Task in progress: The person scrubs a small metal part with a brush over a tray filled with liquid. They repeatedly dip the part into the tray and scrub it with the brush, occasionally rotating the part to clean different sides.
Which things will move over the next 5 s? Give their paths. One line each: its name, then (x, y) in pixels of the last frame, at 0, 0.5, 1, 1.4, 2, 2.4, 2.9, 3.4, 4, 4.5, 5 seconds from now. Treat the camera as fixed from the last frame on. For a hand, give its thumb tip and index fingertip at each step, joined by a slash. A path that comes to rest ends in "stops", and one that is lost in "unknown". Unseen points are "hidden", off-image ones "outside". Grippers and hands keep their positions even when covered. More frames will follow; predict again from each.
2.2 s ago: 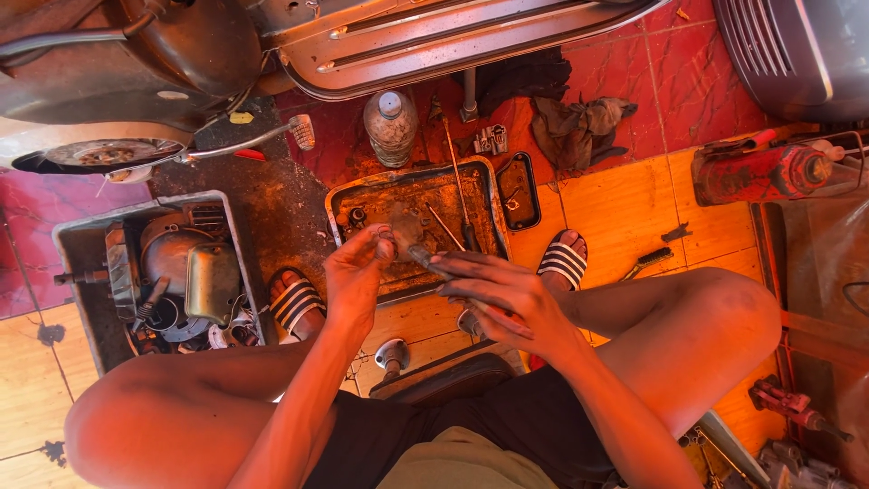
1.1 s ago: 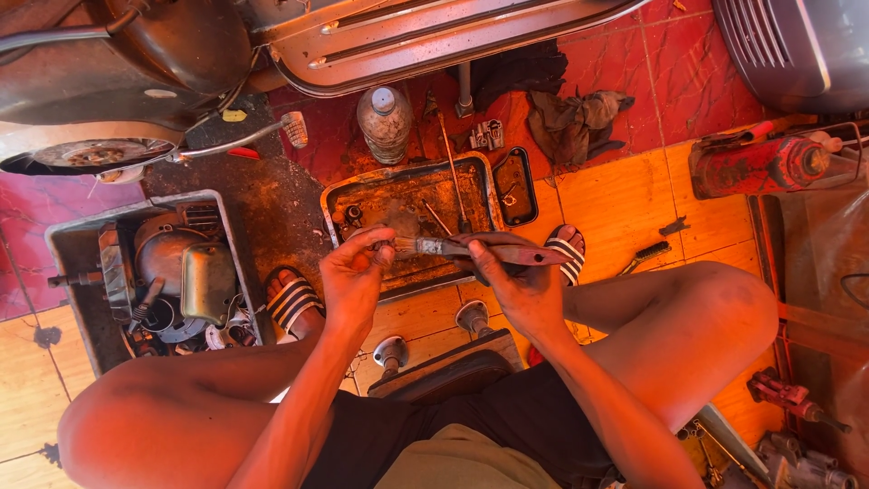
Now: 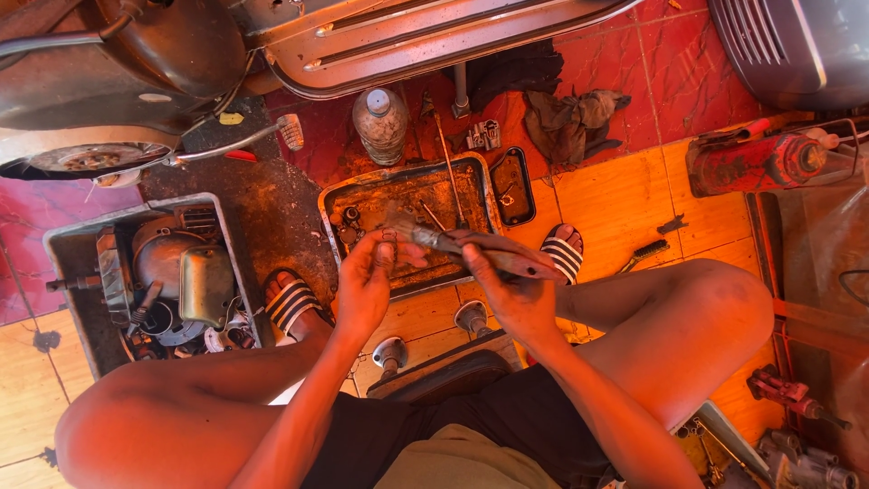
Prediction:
paintbrush with reddish wooden handle: (472, 251) (461, 260) (443, 267) (441, 269) (445, 269) (436, 279) (425, 287) (436, 273) (411, 288) (418, 277) (420, 272)
small metal part: (390, 240) (388, 241) (383, 239) (381, 237) (374, 238) (372, 240) (364, 246) (369, 242) (382, 269) (393, 255) (380, 241)
left hand: (386, 241)/(409, 234) (393, 244)/(393, 225) (382, 242)/(386, 222) (386, 241)/(385, 220) (373, 234)/(380, 219) (376, 235)/(382, 229) (369, 234)/(373, 238) (365, 232)/(384, 221) (353, 248)/(394, 234) (384, 248)/(408, 239) (375, 233)/(399, 222)
right hand: (464, 247)/(457, 246) (449, 263)/(443, 257) (434, 270)/(428, 259) (434, 273)/(425, 266) (440, 268)/(433, 256) (429, 284)/(421, 274) (421, 293)/(414, 285) (433, 280)/(428, 269) (398, 290)/(396, 274) (408, 278)/(405, 263) (418, 275)/(411, 266)

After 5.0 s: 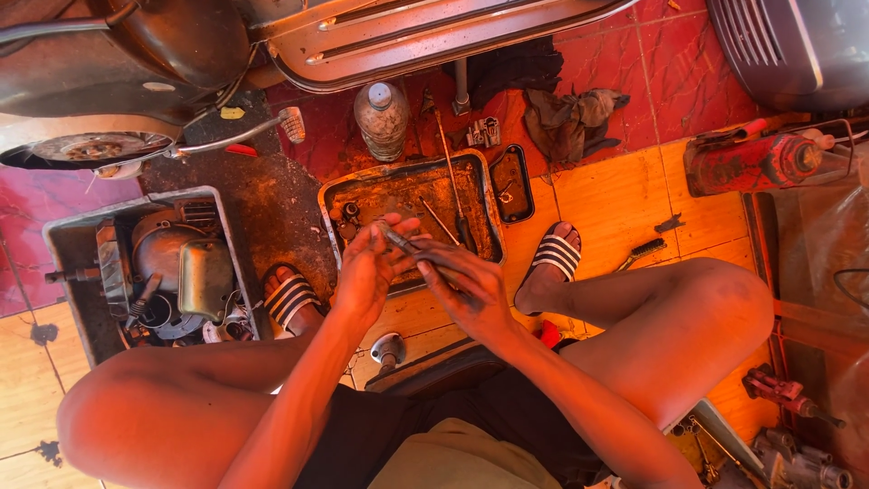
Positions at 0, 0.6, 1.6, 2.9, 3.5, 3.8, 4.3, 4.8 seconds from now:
paintbrush with reddish wooden handle: (421, 257) (414, 283) (372, 257) (427, 251) stops
left hand: (375, 224)/(399, 213) (372, 229)/(386, 228) (364, 275)/(362, 265) (414, 231)/(411, 231) (481, 225)/(480, 222) (500, 217)/(507, 208) (494, 207)/(503, 197) (500, 197)/(493, 196)
right hand: (418, 262)/(411, 254) (420, 304)/(405, 281) (388, 287)/(367, 255) (418, 267)/(411, 254) (496, 227)/(510, 215) (518, 218)/(519, 210) (523, 193)/(513, 201) (507, 196)/(511, 193)

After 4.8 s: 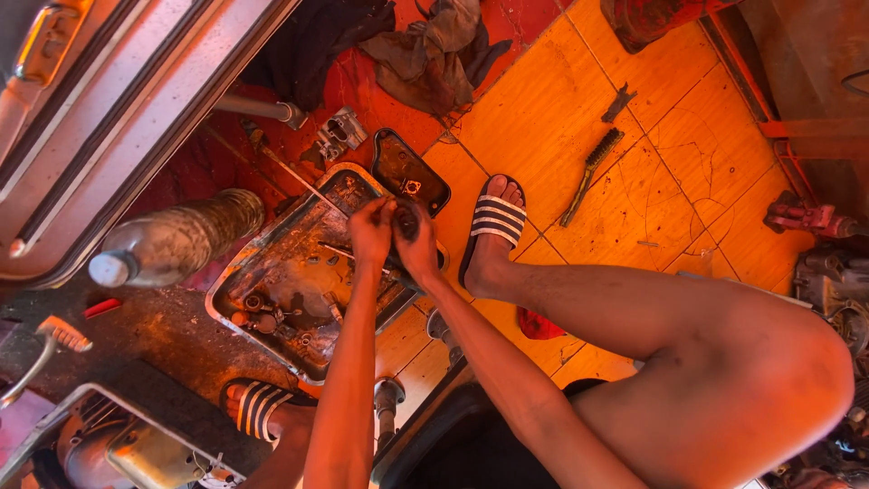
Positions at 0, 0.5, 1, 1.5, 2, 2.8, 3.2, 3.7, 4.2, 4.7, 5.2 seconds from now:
paintbrush with reddish wooden handle: (335, 314) (335, 314) (335, 314) (339, 335) (294, 383) outside outside outside outside outside outside
small metal part: hidden hidden hidden hidden (264, 315) (240, 442) (225, 438) (253, 386) (243, 404) (233, 414) (237, 413)
left hand: (392, 200)/(387, 198) (357, 278)/(355, 270) (328, 319)/(323, 310) (330, 324)/(323, 318) (273, 318)/(254, 306) (254, 444)/(241, 412) (236, 444)/(227, 408) (262, 396)/(254, 367) (252, 412)/(249, 380) (231, 419)/(238, 390) (234, 421)/(250, 377)
right hand: (388, 214)/(391, 206) (361, 310)/(359, 291) (383, 332)/(360, 317) (341, 350)/(336, 321) (300, 386)/(293, 382) outside outside outside/(278, 487) outside outside outside

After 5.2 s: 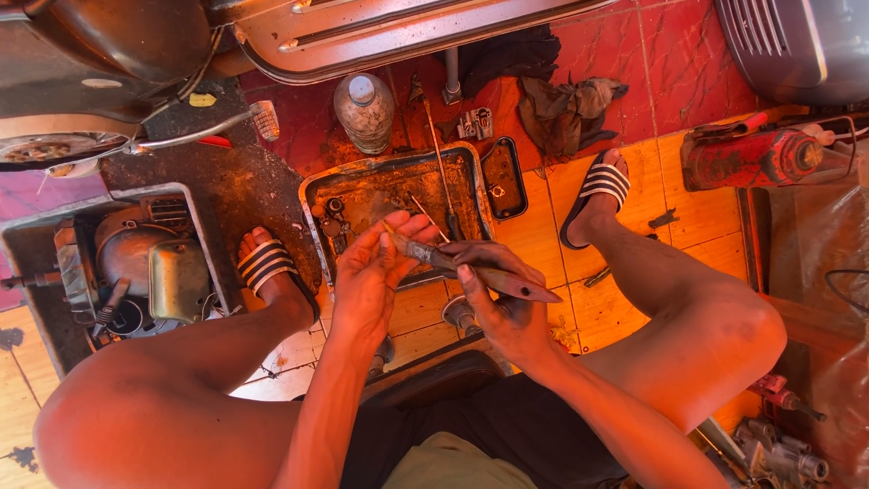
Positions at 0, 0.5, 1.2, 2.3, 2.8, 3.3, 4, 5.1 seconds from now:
paintbrush with reddish wooden handle: (472, 270) (474, 274) (471, 280) (429, 283) (381, 266) (382, 248) (451, 251) (468, 271)
small metal part: (387, 231) (383, 235) (381, 240) (359, 238) (345, 235) (342, 232) (389, 227) (404, 240)
left hand: (388, 233)/(406, 213) (383, 230)/(407, 223) (381, 230)/(390, 233) (358, 231)/(364, 237) (342, 237)/(334, 232) (337, 227)/(350, 232) (386, 225)/(389, 216) (406, 244)/(413, 230)
right hand: (463, 266)/(457, 261) (464, 267)/(457, 261) (459, 276)/(450, 270) (426, 282)/(420, 280) (396, 283)/(386, 276) (395, 279)/(379, 252) (455, 237)/(443, 242) (464, 256)/(451, 258)

